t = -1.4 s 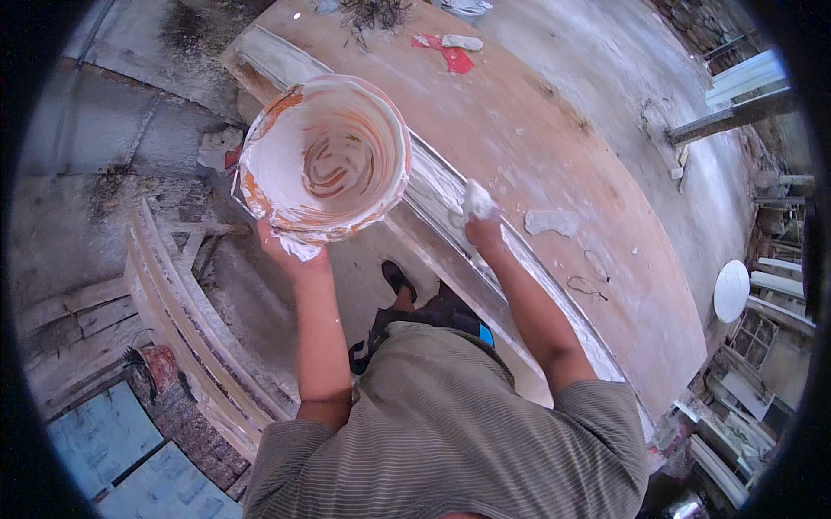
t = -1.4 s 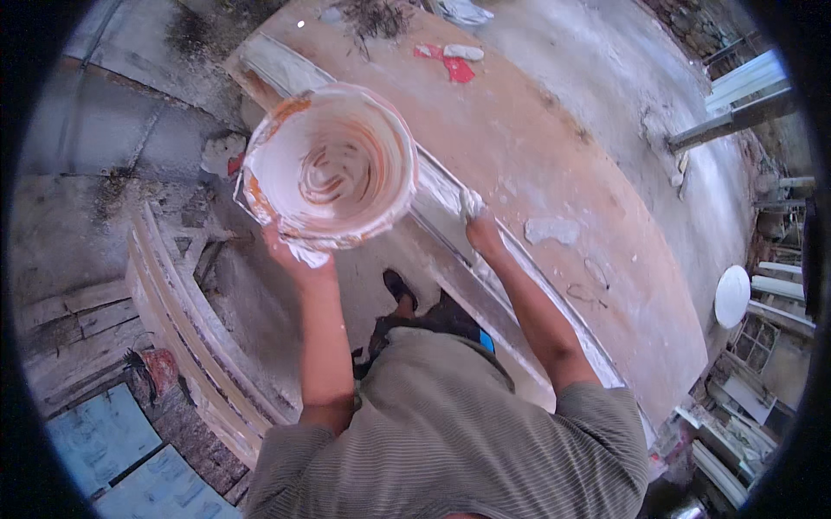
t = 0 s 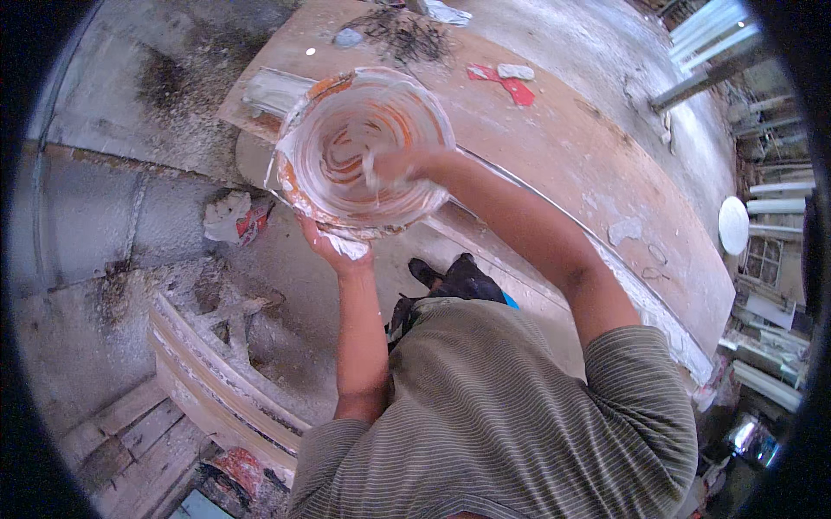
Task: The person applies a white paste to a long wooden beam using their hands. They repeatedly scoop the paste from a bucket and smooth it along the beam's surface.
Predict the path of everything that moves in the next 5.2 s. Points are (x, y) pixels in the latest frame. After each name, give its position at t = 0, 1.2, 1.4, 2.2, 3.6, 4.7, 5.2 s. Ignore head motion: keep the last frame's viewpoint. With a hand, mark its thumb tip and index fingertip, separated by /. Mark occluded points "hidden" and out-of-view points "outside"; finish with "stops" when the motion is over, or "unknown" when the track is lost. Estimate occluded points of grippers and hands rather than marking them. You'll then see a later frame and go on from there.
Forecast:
orange plastic bucket: (364, 153) (270, 119) (292, 128) (315, 112) (210, 154) (228, 102) (234, 78)
left hand: (299, 210)/(311, 179) (211, 183)/(219, 156) (224, 194)/(224, 176) (303, 166)/(295, 180) (182, 193)/(186, 189) (185, 142)/(190, 133) (190, 123)/(190, 115)
right hand: (373, 193)/(377, 190) (268, 134)/(268, 140) (248, 142)/(249, 138) (355, 156)/(352, 130) (329, 92)/(334, 86) (209, 135)/(217, 131) (224, 110)/(227, 106)

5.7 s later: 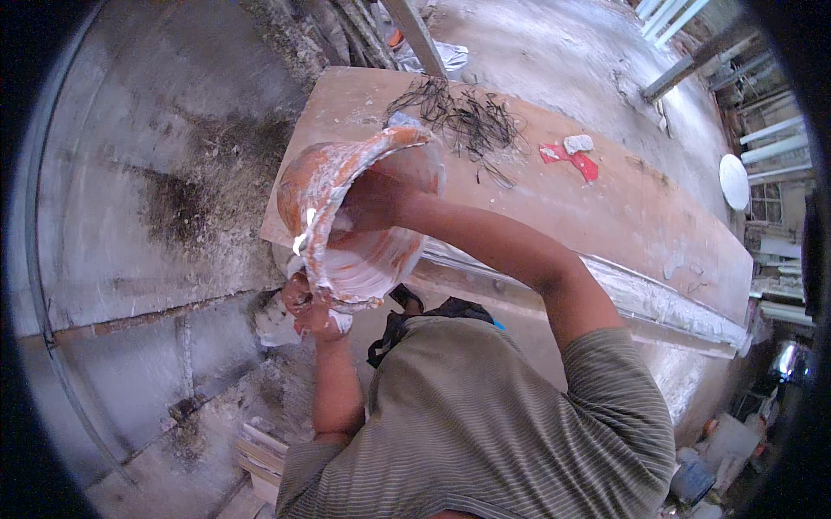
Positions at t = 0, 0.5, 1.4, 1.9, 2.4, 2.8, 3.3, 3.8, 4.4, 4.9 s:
orange plastic bucket: (356, 210) (356, 201) (284, 250) (350, 237) (388, 143) (399, 207) (334, 211) (345, 200) (610, 199) (636, 189)
left hand: (315, 300)/(302, 278) (347, 269)/(334, 278) (245, 305)/(245, 282) (335, 283)/(330, 302) (354, 197)/(354, 215) (348, 217)/(341, 239) (315, 262)/(307, 261) (255, 213)/(266, 189) (542, 153)/(547, 139) (596, 158)/(591, 149)
right hand: (347, 228)/(334, 208) (341, 206)/(335, 185) (457, 231)/(456, 220) (405, 214)/(397, 183) (422, 209)/(425, 208) (390, 163)/(385, 158) (293, 230)/(287, 234) (464, 222)/(467, 206) (614, 376)/(610, 374) (590, 461)/(586, 461)

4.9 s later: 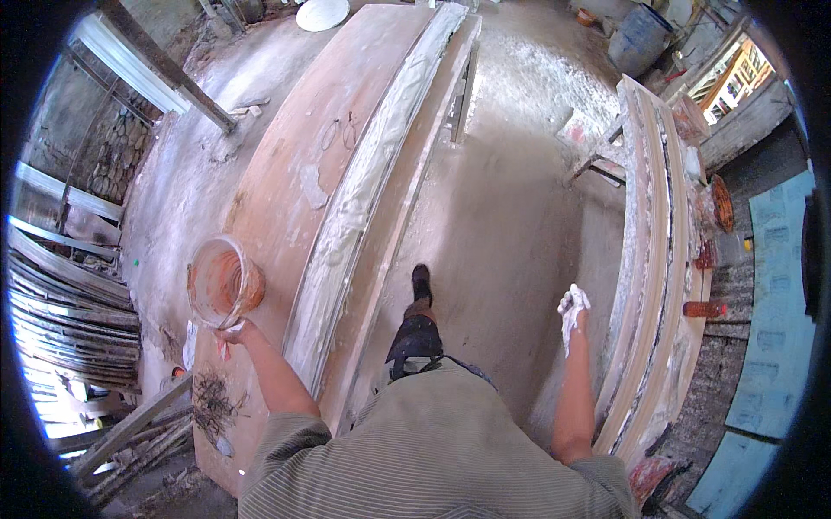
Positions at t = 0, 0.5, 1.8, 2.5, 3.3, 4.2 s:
flat plaster-coated scraper: (312, 186) (312, 186) (316, 297) (298, 456) (297, 511) (281, 494)
left hand: (211, 321)/(211, 314) (271, 254)/(273, 255) (322, 310)/(313, 322) (315, 498)/(311, 495) outside outside/(291, 518)
right hand: (573, 284)/(572, 288) (535, 129)/(537, 136) (301, 269)/(283, 274) (281, 442)/(275, 441) (300, 510)/(291, 498) (260, 506)/(253, 503)

